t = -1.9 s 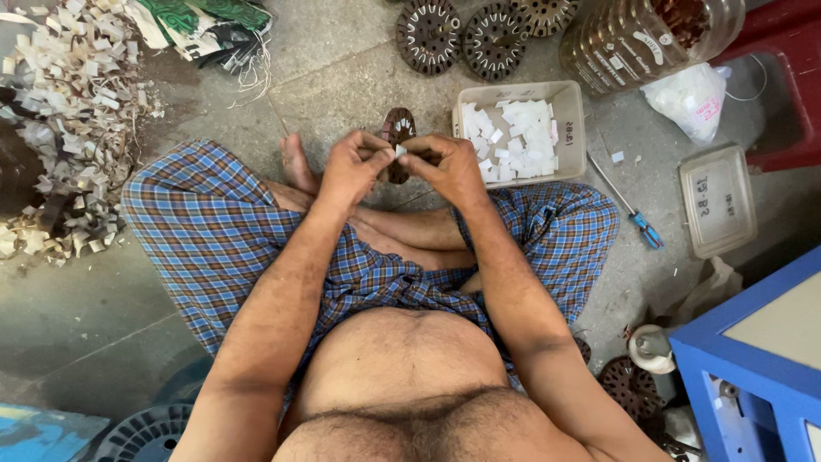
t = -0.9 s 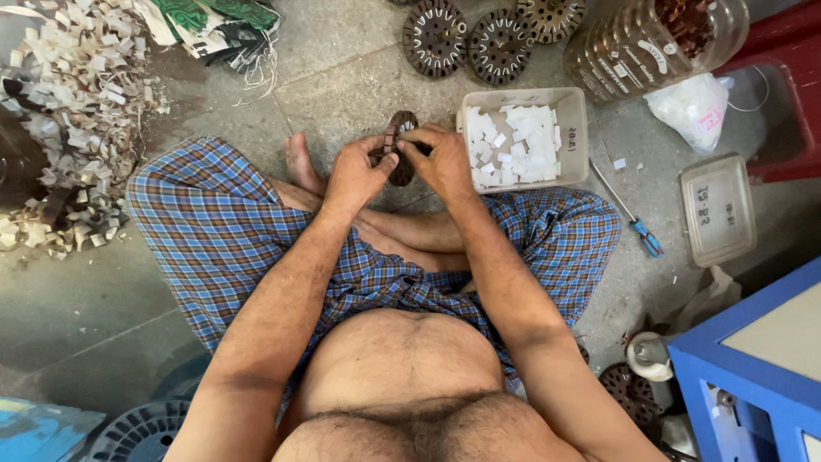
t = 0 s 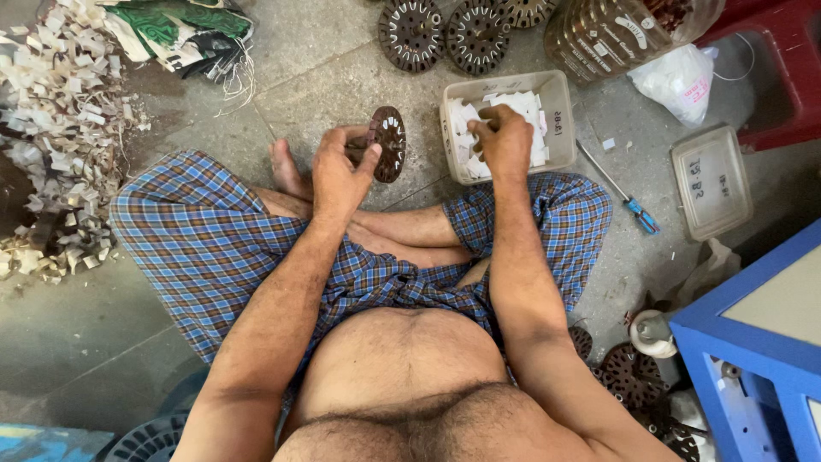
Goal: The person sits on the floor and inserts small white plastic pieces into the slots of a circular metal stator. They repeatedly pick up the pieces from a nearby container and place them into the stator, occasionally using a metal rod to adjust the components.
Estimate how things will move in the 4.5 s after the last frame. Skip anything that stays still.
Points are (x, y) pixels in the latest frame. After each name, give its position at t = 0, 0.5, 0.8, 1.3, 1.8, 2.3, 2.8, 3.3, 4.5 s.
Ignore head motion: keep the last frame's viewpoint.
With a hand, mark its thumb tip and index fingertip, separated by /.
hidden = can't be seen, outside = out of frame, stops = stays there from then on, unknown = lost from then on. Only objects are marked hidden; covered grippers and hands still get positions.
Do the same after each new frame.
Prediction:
round slotted metal stator with white inserts: (386, 144) (387, 139) (387, 138) (389, 137) (385, 137) (385, 145) (385, 147) (385, 144) (397, 162)
small white plastic piece: hidden (398, 166) (393, 163) (398, 152) (390, 164) (389, 138) (384, 141) hidden hidden
left hand: (376, 147)/(366, 131) (389, 159)/(397, 154) (386, 156)/(390, 146) (391, 156)/(388, 141) (387, 162)/(381, 162) (377, 154)/(367, 136) (378, 165)/(375, 140) (385, 165)/(369, 133) (390, 158)/(382, 134)
right hand: (474, 125)/(481, 117) (401, 164)/(400, 151) (397, 160)/(399, 152) (401, 157)/(397, 142) (393, 167)/(396, 161) (389, 144)/(393, 132) (386, 146)/(388, 131) (397, 137)/(398, 128) (472, 142)/(480, 139)

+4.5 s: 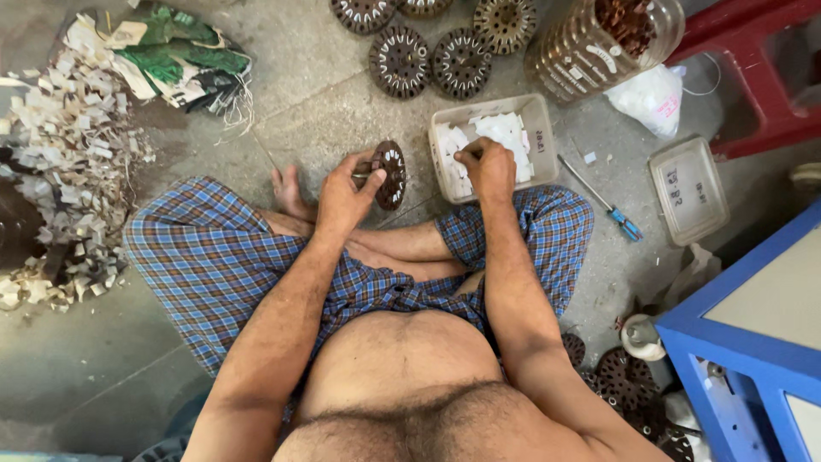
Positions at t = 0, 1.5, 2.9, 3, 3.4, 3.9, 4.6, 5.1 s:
left hand: (381, 173)/(372, 151) (385, 176)/(385, 165) (375, 188)/(371, 169) (375, 190)/(371, 171) (374, 188)/(372, 168) (383, 190)/(371, 157) (375, 173)/(366, 155) (372, 169)/(366, 154)
right hand: (458, 156)/(465, 153) (399, 180)/(396, 169) (384, 172)/(386, 163) (384, 174)/(384, 165) (385, 174)/(386, 165) (438, 137)/(442, 128) (459, 157)/(458, 149) (459, 147)/(463, 136)

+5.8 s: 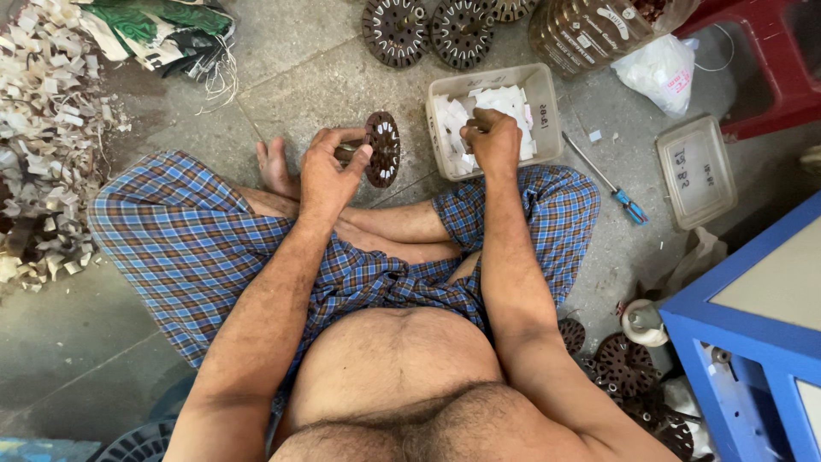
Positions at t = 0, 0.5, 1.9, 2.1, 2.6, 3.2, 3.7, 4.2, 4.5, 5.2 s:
left hand: (368, 149)/(364, 133) (382, 161)/(379, 150) (371, 168)/(366, 143) (370, 167)/(365, 142) (372, 166)/(369, 149) (370, 155)/(360, 127) (365, 148)/(358, 133) (374, 158)/(381, 150) (376, 164)/(375, 155) (368, 157)/(359, 150)
right hand: (463, 127)/(477, 108) (390, 156)/(392, 123) (379, 150)/(380, 139) (376, 146)/(381, 136) (380, 150)/(382, 141) (446, 146)/(445, 132) (461, 127)/(462, 118) (390, 169)/(388, 153) (388, 162)/(387, 154) (382, 165)/(384, 149)

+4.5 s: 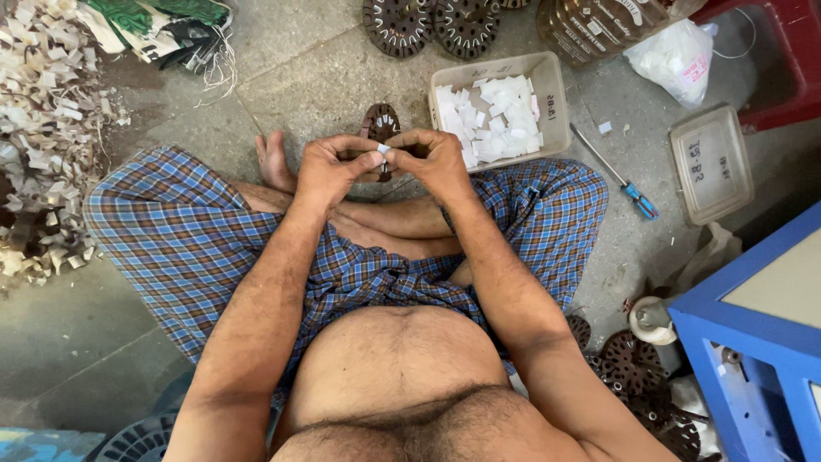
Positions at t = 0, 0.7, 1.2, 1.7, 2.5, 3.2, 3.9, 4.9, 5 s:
small white plastic piece: hidden hidden hidden hidden hidden hidden (473, 128) (383, 150) (384, 154)
left hand: (378, 156)/(377, 147) (370, 149)/(360, 142) (375, 163)/(365, 142) (372, 158)/(369, 141) (373, 149)/(360, 136) (373, 135)/(367, 121) (379, 141)/(374, 136) (378, 155)/(377, 146) (380, 156)/(378, 149)
right hand: (390, 154)/(389, 145) (384, 156)/(386, 140) (377, 152)/(380, 132) (378, 144)/(378, 133) (383, 152)/(382, 135) (460, 124)/(465, 118) (476, 108)/(480, 99) (394, 153)/(392, 144) (393, 154)/(393, 146)

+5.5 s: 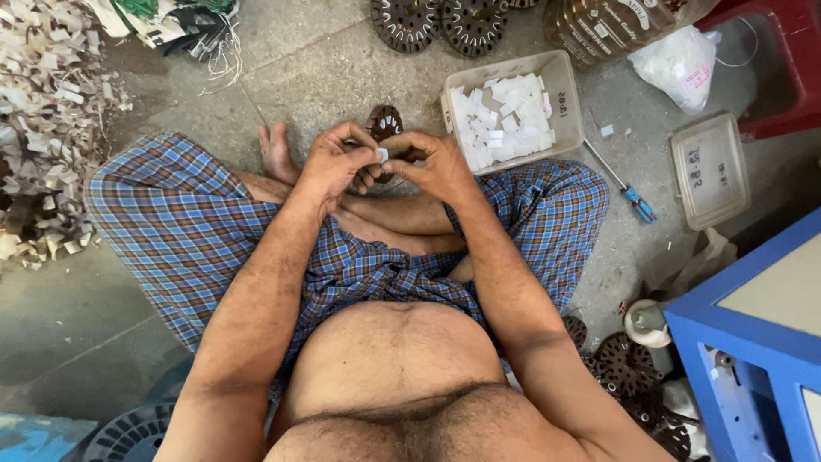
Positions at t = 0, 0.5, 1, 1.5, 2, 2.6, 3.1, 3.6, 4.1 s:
round slotted metal stator with white inserts: (384, 140) (383, 143) (380, 145) (382, 144) (383, 145) (424, 152) (404, 144) (400, 138) (389, 137)
small white plastic piece: (382, 155) (381, 138) (377, 139) hidden hidden hidden hidden hidden hidden
left hand: (378, 151)/(372, 148) (373, 155)/(368, 134) (372, 157)/(371, 136) (370, 154)/(364, 131) (375, 159)/(367, 138) (390, 136)/(386, 128) (367, 124)/(374, 128) (359, 117)/(365, 127) (349, 115)/(355, 123)
right hand: (386, 166)/(386, 144) (382, 139)/(385, 128) (381, 142)/(386, 133) (383, 147)/(383, 135) (398, 140)/(405, 119) (445, 127)/(439, 122) (443, 126)/(424, 118) (429, 144)/(428, 111) (421, 148)/(439, 101)

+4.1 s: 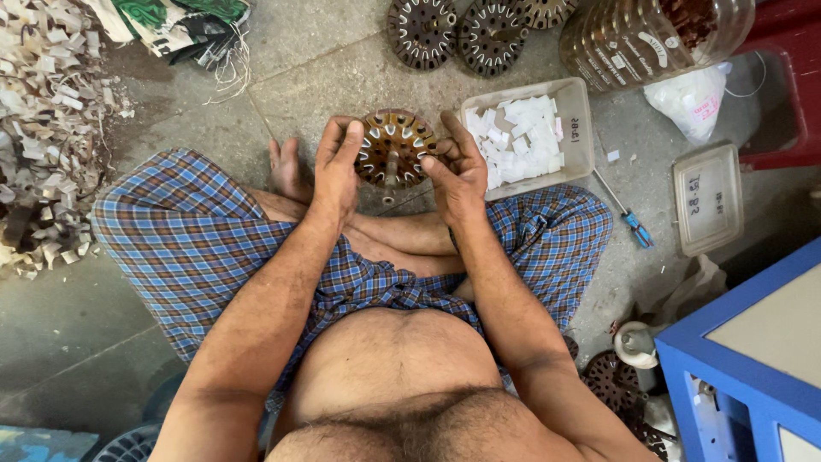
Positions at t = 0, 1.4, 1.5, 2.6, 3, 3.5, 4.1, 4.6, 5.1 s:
round slotted metal stator with white inserts: (394, 149) (348, 24) (348, 9) hidden hidden hidden (410, 38) stops
dark stator with green-edged teeth: hidden hidden hidden (567, 236) (567, 236) (565, 344) (563, 352) (525, 298) (504, 254)
left hand: (355, 126)/(361, 133) (320, 103)/(317, 101) (320, 103)/(317, 100) (210, 196)/(206, 165) (326, 157)/(319, 141) (421, 183)/(416, 169) (568, 325)/(608, 319) (527, 285)/(526, 278) (364, 184)/(345, 131)
right hand: (425, 161)/(444, 117) (340, 18)/(345, 1) (341, 4)/outside (622, 295)/(640, 281) (610, 321)/(622, 326) (564, 356)/(568, 365) (600, 356)/(585, 350) (563, 302)/(552, 303) (545, 263)/(531, 259)

